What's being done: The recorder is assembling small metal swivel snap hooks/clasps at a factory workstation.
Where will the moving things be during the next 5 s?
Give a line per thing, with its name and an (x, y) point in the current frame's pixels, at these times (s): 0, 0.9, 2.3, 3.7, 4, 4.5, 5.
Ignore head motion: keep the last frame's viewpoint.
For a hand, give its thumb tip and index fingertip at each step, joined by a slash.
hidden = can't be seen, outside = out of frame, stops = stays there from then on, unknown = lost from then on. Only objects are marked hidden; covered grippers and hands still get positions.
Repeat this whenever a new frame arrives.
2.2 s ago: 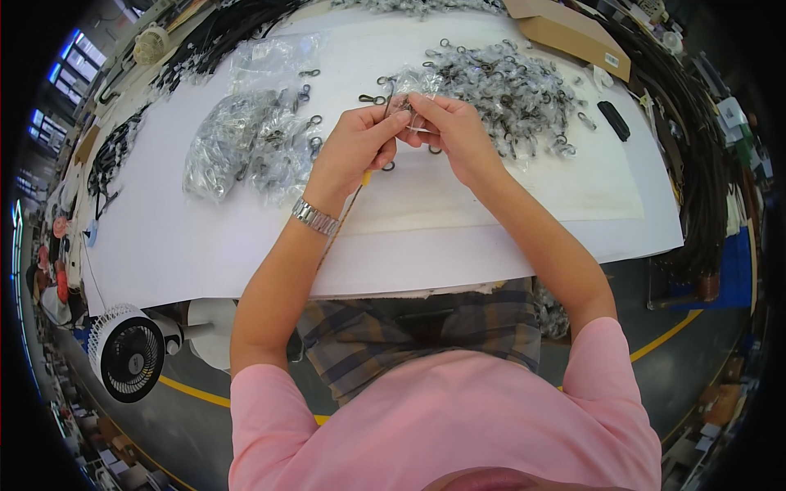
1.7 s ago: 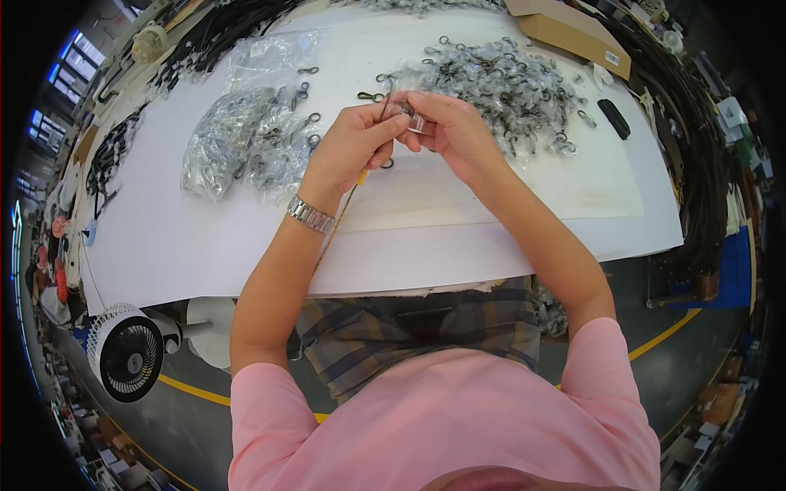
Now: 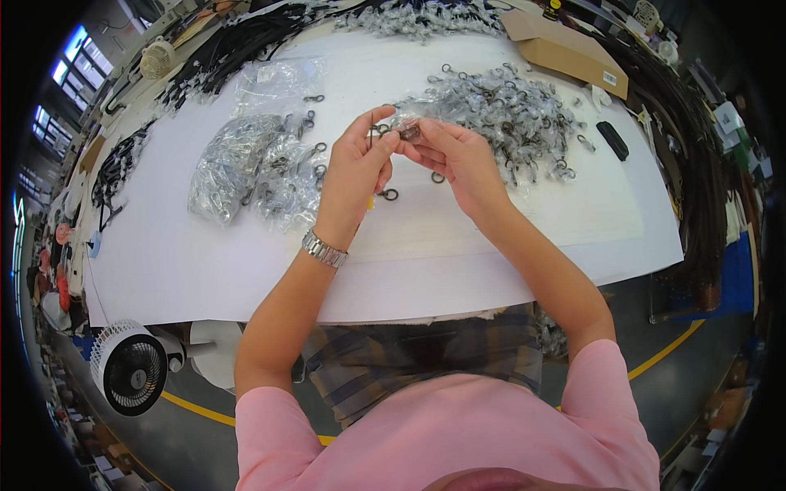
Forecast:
needle tool with yellow band and cord: (370, 149) (365, 140) (360, 132) (343, 122) (333, 120) (352, 139) (375, 147)
snap hook with clear plastic wrap: (408, 131) (406, 154) (406, 144) hidden hidden hidden hidden
snap hook with clear plastic wrap: hidden hidden hidden hidden hidden (394, 142) (408, 160)
left hand: (400, 133)/(397, 114) (395, 134)/(401, 140) (373, 127)/(386, 124) (357, 122)/(368, 125) (347, 118)/(358, 121) (377, 130)/(381, 148) (406, 142)/(395, 160)
right hand: (429, 119)/(410, 124) (409, 139)/(400, 155) (418, 144)/(412, 155) (387, 189)/(380, 178) (374, 179)/(375, 179) (421, 118)/(410, 124) (405, 177)/(408, 180)

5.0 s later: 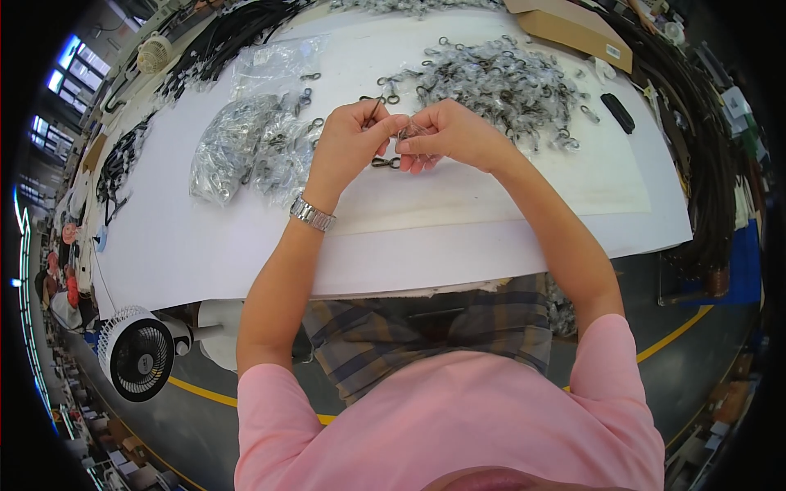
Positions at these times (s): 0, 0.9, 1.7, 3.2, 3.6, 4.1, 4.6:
needle tool with yellow band and cord: (370, 119) (416, 108) (390, 128) (361, 117) (359, 118) (367, 120) (366, 112)
snap hook with clear plastic wrap: (404, 131) (443, 129) (424, 114) (410, 105) (410, 108) (410, 106) (411, 117)
left hand: (401, 113)/(391, 132) (428, 114)/(419, 118) (419, 119)/(426, 138) (399, 108)/(401, 102) (398, 110)/(399, 100) (403, 111)/(400, 100) (398, 104)/(408, 104)
right hand: (402, 148)/(406, 152) (435, 129)/(437, 140) (439, 70)/(403, 77) (437, 86)/(419, 96) (442, 84)/(419, 92) (423, 97)/(407, 103) (418, 105)/(406, 125)

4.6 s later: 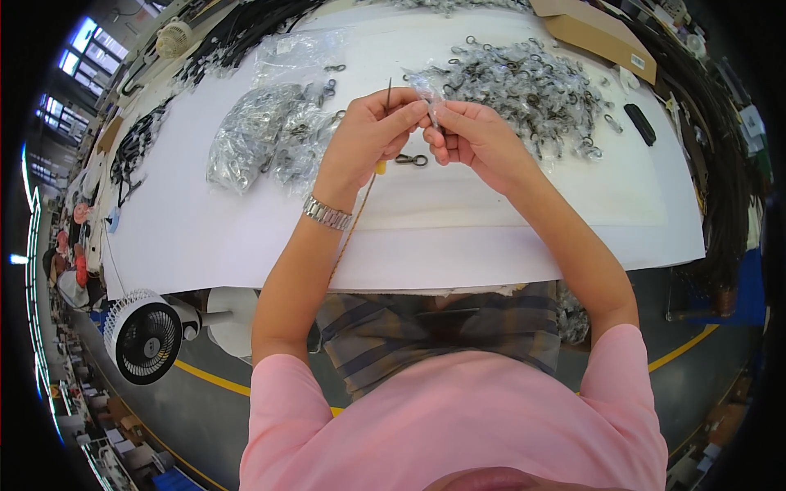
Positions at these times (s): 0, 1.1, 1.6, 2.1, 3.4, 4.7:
needle tool with yellow band and cord: (387, 108) (368, 94) (395, 131) (329, 76) (364, 94) (404, 125)
snap hook with clear plastic wrap: hidden hidden hidden hidden (421, 99) (441, 106)
left hand: (420, 102)/(430, 102) (381, 100)/(387, 101) (422, 118)/(439, 106) (338, 74)/(355, 70) (387, 85)/(389, 105) (436, 116)/(432, 112)
right hand: (440, 104)/(427, 123) (431, 108)/(424, 124) (435, 118)/(426, 128) (441, 85)/(432, 85) (439, 96)/(440, 92) (445, 97)/(439, 103)

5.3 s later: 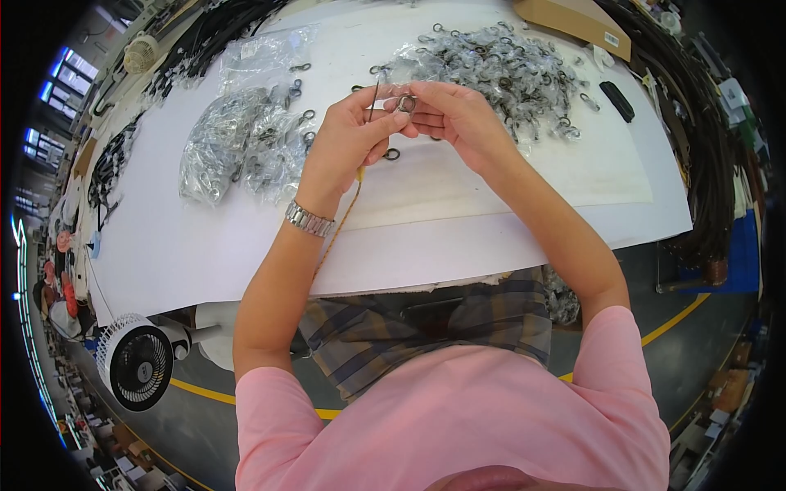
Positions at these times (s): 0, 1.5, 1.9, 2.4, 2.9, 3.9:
needle tool with yellow band and cord: (371, 112) (359, 109) (355, 103) (362, 106) (373, 107) (372, 119)
snap hook with clear plastic wrap: (404, 104) (402, 93) (406, 95) (409, 122) (400, 122) (396, 103)
left hand: (408, 116)/(410, 97) (399, 98)/(394, 114) (386, 92)/(395, 110) (393, 104)/(391, 113) (398, 108)/(397, 110) (385, 106)/(396, 91)
right hand: (421, 81)/(405, 96) (422, 82)/(406, 90) (418, 84)/(403, 90) (404, 107)/(394, 120) (399, 124)/(410, 129) (404, 113)/(403, 127)

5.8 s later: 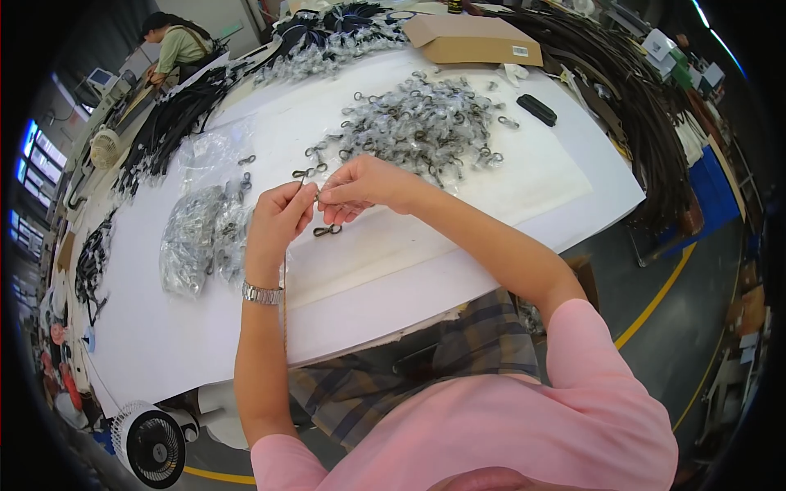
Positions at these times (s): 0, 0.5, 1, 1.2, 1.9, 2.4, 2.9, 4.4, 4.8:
needle tool with yellow band and cord: (298, 191) (310, 182) (320, 184) (316, 187) (305, 191) (292, 189) (292, 187) (289, 183) (264, 186)
snap hook with clear plastic wrap: (318, 195) (343, 191) (338, 164) (340, 174) (333, 179) (313, 170) (326, 175) (331, 192) (324, 190)
left hand: (312, 185)/(311, 208) (325, 177)/(325, 183) (338, 172)/(347, 172) (332, 179)/(346, 186) (330, 187)/(337, 182) (321, 179)/(331, 184) (317, 177)/(325, 165) (318, 176)/(319, 177) (290, 178)/(301, 174)
right hand: (324, 194)/(325, 205) (339, 190)/(343, 202) (337, 154)/(321, 169) (338, 147)/(313, 169) (342, 154)/(330, 167) (355, 137)/(342, 150) (354, 135)/(339, 150) (330, 180)/(331, 196) (330, 184)/(326, 200)

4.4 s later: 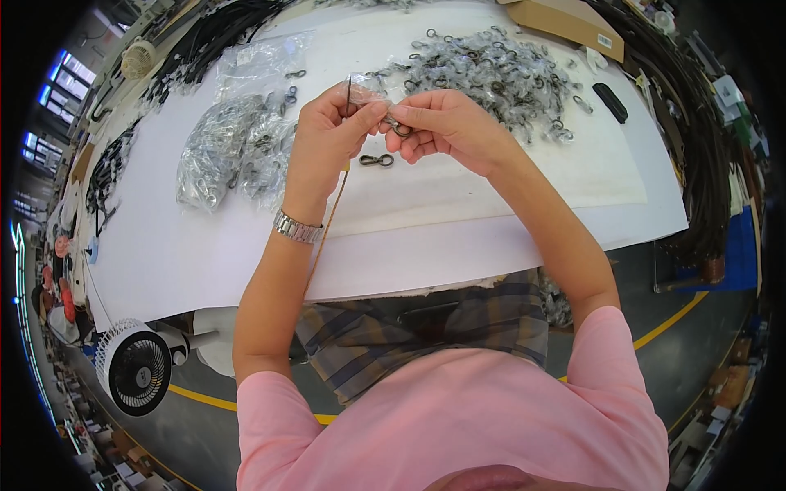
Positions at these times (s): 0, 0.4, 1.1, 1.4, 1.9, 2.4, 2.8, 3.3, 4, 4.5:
needle tool with yellow band and cord: (348, 104) (319, 101) (369, 113) (304, 76) (276, 81) (243, 89) (255, 84) (343, 100) (350, 110) (356, 110)
snap hook with clear plastic wrap: (393, 124) (386, 120) (387, 109) hidden hidden hidden hidden hidden hidden hidden
snap hook with clear plastic wrap: hidden hidden hidden hidden hidden hidden (344, 113) (374, 107) (388, 114) (382, 114)
bare dark metal snap hook: (356, 96) (356, 96) (356, 96) (356, 96) (355, 95) (335, 167) (335, 167) (335, 167) hidden hidden
left hand: (383, 102)/(383, 104) (352, 97)/(365, 96) (384, 113)/(402, 102) (320, 84)/(336, 82) (282, 82)/(298, 77) (251, 86)/(263, 76) (263, 84)/(277, 77) (362, 110)/(368, 103) (374, 108)/(381, 114) (378, 107)/(377, 128)
right hand: (396, 110)/(391, 128) (395, 114)/(385, 131) (395, 112)/(391, 125) (460, 57)/(436, 59) (366, 99)/(373, 92) (315, 124)/(323, 111) (356, 120)/(363, 112) (390, 92)/(383, 108) (391, 97)/(393, 103) (388, 99)/(389, 110)

